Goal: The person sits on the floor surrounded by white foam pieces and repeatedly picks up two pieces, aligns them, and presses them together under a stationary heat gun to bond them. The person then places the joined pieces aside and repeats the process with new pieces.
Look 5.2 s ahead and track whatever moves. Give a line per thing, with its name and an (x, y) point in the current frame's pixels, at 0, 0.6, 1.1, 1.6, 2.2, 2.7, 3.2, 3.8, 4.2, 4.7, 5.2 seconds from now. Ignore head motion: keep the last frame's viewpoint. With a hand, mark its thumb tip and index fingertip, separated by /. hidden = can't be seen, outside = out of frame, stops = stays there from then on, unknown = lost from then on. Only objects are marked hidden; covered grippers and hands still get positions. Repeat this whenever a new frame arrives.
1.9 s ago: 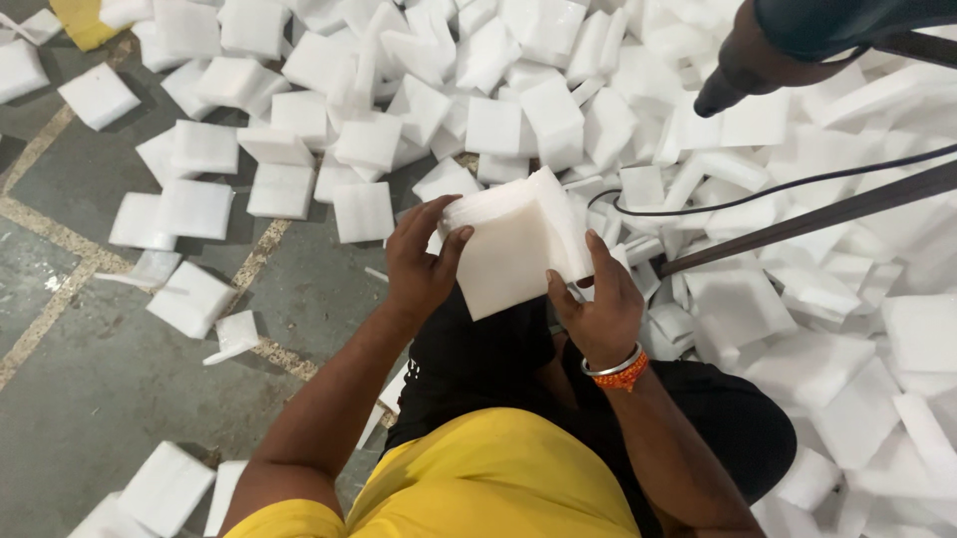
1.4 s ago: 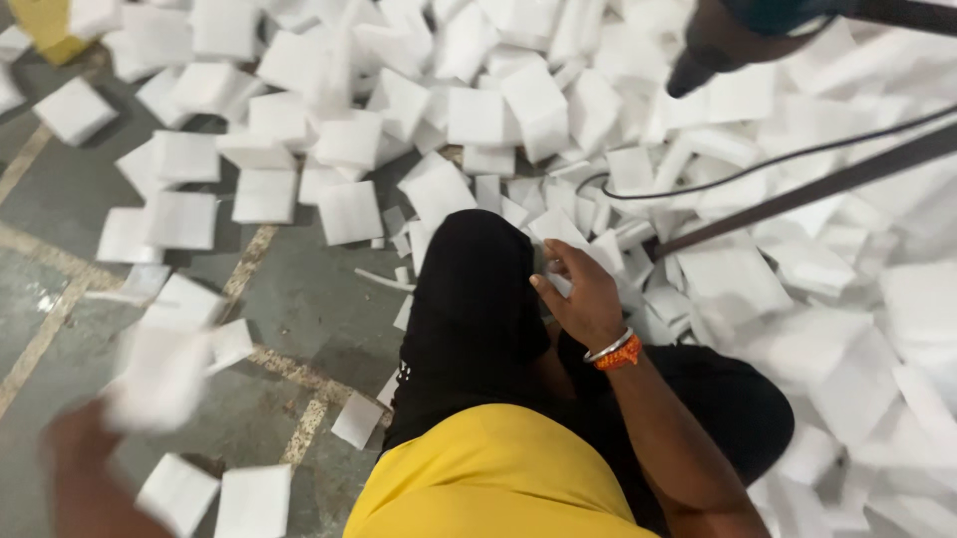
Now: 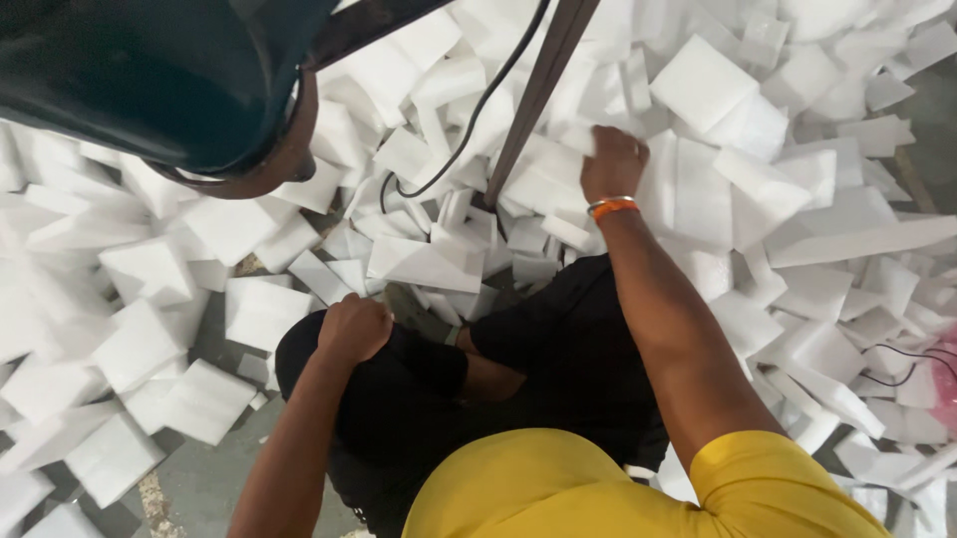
white L-shaped foam piece: (550, 179) (550, 179) (562, 188) (551, 290) (482, 310) (475, 317) (476, 287) (448, 305) (440, 302) (448, 283) (394, 184)
flat white foam square: (266, 314) (266, 314) (266, 314) (266, 314) (268, 312) (257, 296) (426, 287) (401, 307) (397, 305) (399, 296) (332, 205)
left hand: (388, 318)/(377, 325) (395, 323)/(379, 318) (397, 316)/(392, 309) (390, 308)/(387, 307) (297, 329)/(227, 309) (233, 304)/(210, 311) (388, 291)/(375, 266) (409, 323)/(386, 275) (415, 323)/(365, 267) (384, 294)/(379, 256) (294, 191)/(320, 166)
right hand: (586, 157)/(593, 128) (592, 233)/(593, 173) (529, 221)/(557, 197) (586, 275)/(579, 273) (507, 316)/(503, 262) (489, 305)/(489, 267) (485, 292)/(484, 251) (455, 310)/(472, 255) (448, 309)/(468, 252) (463, 264)/(469, 227) (407, 140)/(408, 110)

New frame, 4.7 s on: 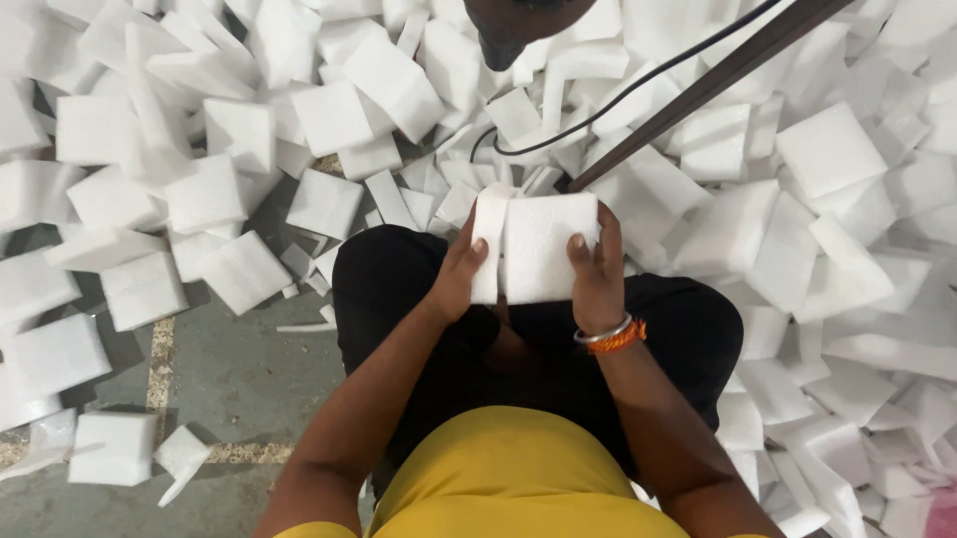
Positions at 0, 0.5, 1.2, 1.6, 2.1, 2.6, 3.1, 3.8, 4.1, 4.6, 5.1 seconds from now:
white L-shaped foam piece: (547, 248) (534, 131) (550, 121) (547, 196) (556, 219) (548, 219) (545, 138) (550, 82) (561, 117) (546, 202) (546, 217)
flat white foam square: (487, 244) (464, 129) (486, 126) (495, 204) (502, 220) (491, 224) (481, 143) (483, 68) (494, 125) (480, 206) (491, 223)
left hand: (487, 236)/(485, 197) (449, 102)/(471, 87) (467, 102)/(466, 61) (483, 186)/(482, 153) (512, 255)/(484, 177) (503, 260)/(470, 183) (472, 146)/(479, 127) (462, 53)/(473, 56) (484, 128)/(483, 82) (509, 250)/(472, 165) (515, 266)/(471, 177)
right hand: (573, 235)/(587, 202) (574, 91)/(579, 62) (567, 100)/(597, 54) (554, 185)/(585, 137) (581, 191)/(576, 167) (580, 225)/(602, 178) (583, 117)/(591, 88) (605, 23)/outside (600, 96)/(609, 57) (573, 192)/(591, 146) (568, 202)/(586, 164)

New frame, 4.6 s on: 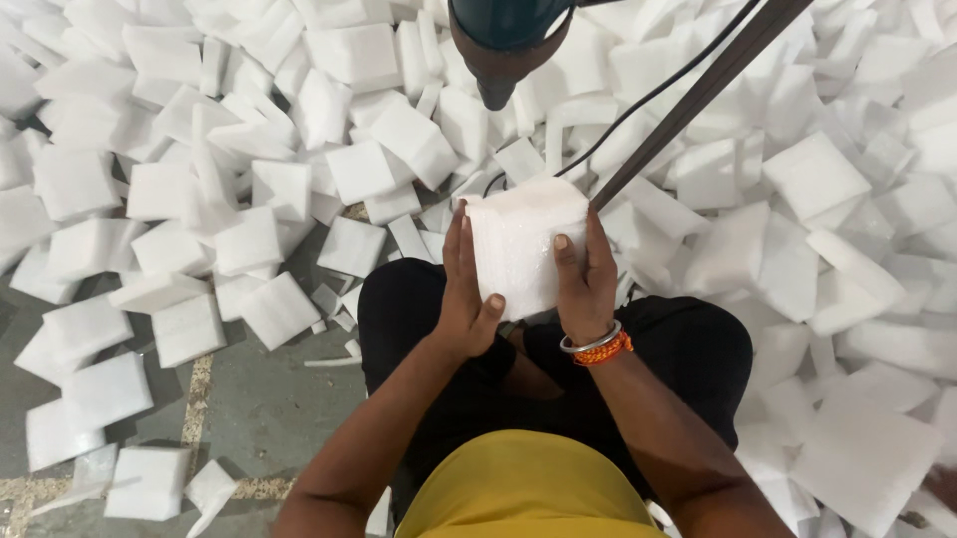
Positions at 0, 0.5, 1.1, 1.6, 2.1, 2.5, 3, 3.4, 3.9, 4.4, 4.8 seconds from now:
white L-shaped foam piece: (535, 247) (539, 261) (550, 260) (527, 220) (523, 226) (524, 251) (497, 260) (505, 262) (488, 245) (484, 224) (483, 227)
flat white foam square: (476, 251) (489, 267) (481, 235) (450, 187) (456, 191) (461, 231) (445, 289) (460, 293) (438, 266) (441, 247) (435, 247)
left hand: (500, 291)/(465, 215) (508, 307)/(467, 225) (486, 260)/(477, 248) (448, 200)/(437, 166) (458, 211)/(440, 169) (447, 283)/(443, 253) (432, 264)/(414, 243) (455, 270)/(444, 243) (457, 280)/(409, 242) (480, 346)/(407, 238) (471, 295)/(394, 219)
right hand: (561, 237)/(577, 196) (559, 247)/(575, 212) (561, 250)/(609, 199) (545, 202)/(556, 169) (539, 215)/(556, 178) (534, 245)/(555, 217) (515, 280)/(514, 262) (519, 281)/(513, 270) (506, 275)/(511, 254) (488, 270)/(496, 247) (494, 277)/(503, 256)

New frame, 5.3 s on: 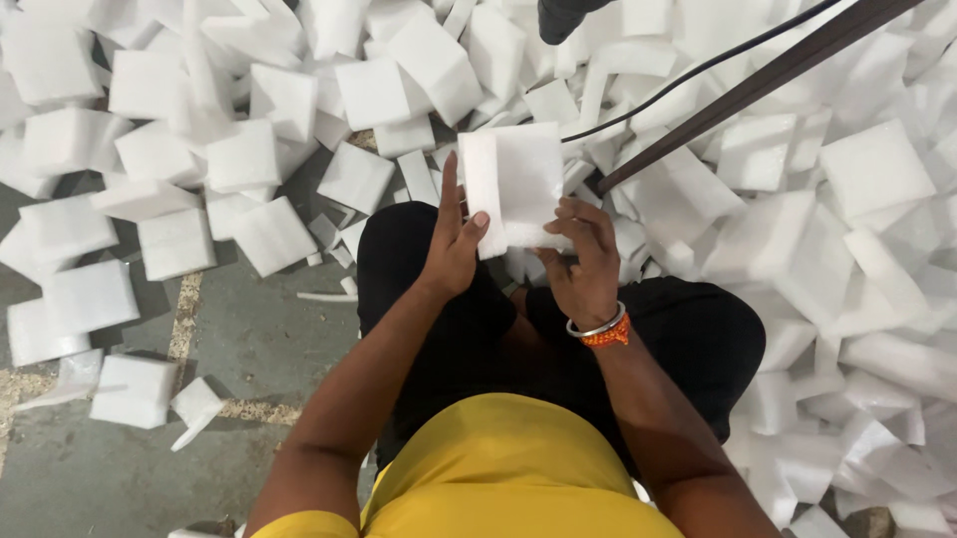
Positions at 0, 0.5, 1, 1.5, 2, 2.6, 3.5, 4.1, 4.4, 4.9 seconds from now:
white L-shaped foam piece: (529, 185) (573, 86) (521, 103) (241, 283) hidden hidden hidden hidden hidden hidden
flat white foam square: (480, 191) (509, 68) (466, 101) (196, 308) hidden hidden hidden hidden hidden hidden
flat white foam square: (242, 157) (242, 157) (242, 157) (242, 157) (242, 157) (242, 157) (325, 211) (337, 222) (367, 227) (367, 181)
large white L-shaped foam piece: (788, 251) (788, 251) (788, 251) (788, 251) (788, 251) (788, 251) (788, 251) (788, 251) (810, 268) (805, 291)
white L-shaped foam piece: (882, 279) (882, 279) (882, 279) (882, 279) (882, 279) (882, 279) (882, 279) (882, 279) (882, 279) (900, 262)
left hand: (485, 214)/(453, 156) (497, 76)/(493, 45) (454, 122)/(476, 107) (166, 300)/(139, 295) (108, 417)/(101, 429) (298, 212)/(270, 169) (389, 249)/(344, 206) (368, 222)/(281, 178) (386, 225)/(327, 198) (369, 185)/(327, 160)
right hand: (536, 247)/(549, 225) (574, 120)/(590, 95) (519, 158)/(518, 131) (465, 208)/(465, 185) (507, 212)/(511, 191) (610, 260)/(625, 240) (834, 243)/(897, 241) (864, 263)/(909, 262) (853, 292)/(843, 291) (932, 312)/(938, 289)

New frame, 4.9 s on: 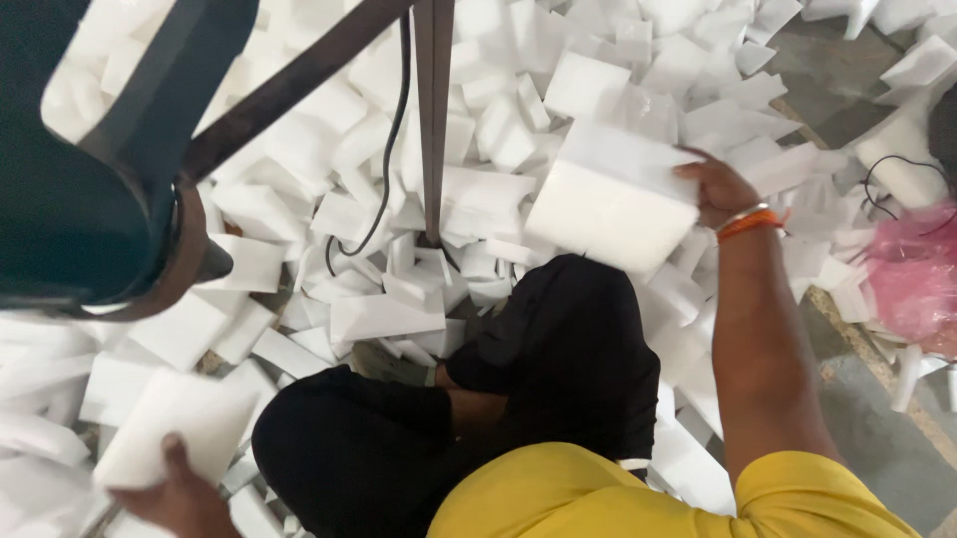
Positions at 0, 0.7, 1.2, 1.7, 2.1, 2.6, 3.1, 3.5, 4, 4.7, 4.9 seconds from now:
flat white foam square: (176, 433) (373, 356) (321, 360) (333, 363) (315, 387) (318, 379) (328, 319) hidden hidden hidden hidden
large white L-shaped foam piece: (613, 197) (536, 198) stops
white L-shaped foam piece: (649, 140) (633, 115) (496, 197) (380, 319) (348, 342) (383, 297) (404, 287) (333, 296) (292, 296) (263, 290) (224, 260)
left hand: (180, 436)/(123, 448) (372, 354)/(343, 337) (285, 368)/(295, 339) (307, 359)/(309, 332) (321, 364)/(292, 343) (319, 370)/(290, 341) (357, 341)/(328, 324) (317, 364)/(273, 337) (260, 360)/(243, 326) (192, 337)/(196, 312) (142, 311)/(156, 280)
right hand: (675, 167)/(670, 145) (590, 131)/(604, 83) (507, 163)/(506, 121) (376, 295)/(386, 261) (372, 364)/(353, 283) (395, 323)/(394, 246) (410, 317)/(396, 291) (372, 348)/(376, 302) (335, 274)/(330, 237) (301, 282)/(302, 239) (265, 250)/(270, 202)

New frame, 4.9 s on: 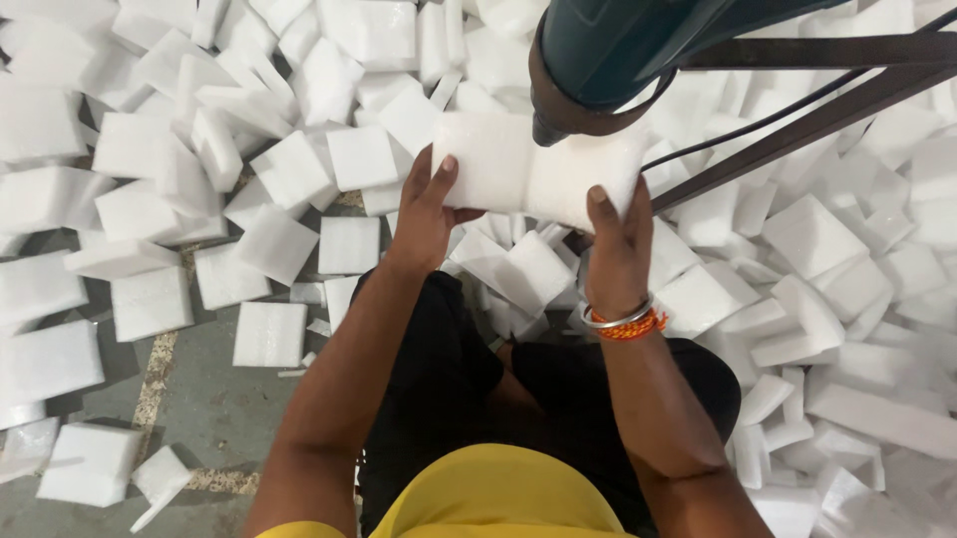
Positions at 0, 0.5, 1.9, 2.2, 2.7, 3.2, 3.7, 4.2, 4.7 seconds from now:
flat white foam square: hidden hidden (544, 271) (546, 273) (549, 276) (544, 280) (542, 283) (505, 312) (469, 279)
white L-shaped foam piece: (532, 169) (533, 214) (542, 328) (558, 280) (655, 306) (601, 289) (610, 297) (566, 318) (610, 310)
left hand: (449, 159)/(451, 140) (483, 218)/(455, 182) (477, 326)/(502, 287) (525, 317)/(551, 301) (546, 314)/(539, 265) (538, 288)/(522, 249) (539, 302)/(518, 276) (491, 302)/(500, 263) (475, 284)/(439, 256)
right hand: (595, 192)/(608, 155) (566, 254)/(600, 209) (643, 336)/(620, 298) (624, 320)/(628, 303) (672, 334)/(672, 298) (606, 316)/(633, 285) (607, 326)/(650, 287) (575, 356)/(611, 291) (604, 346)/(653, 292)

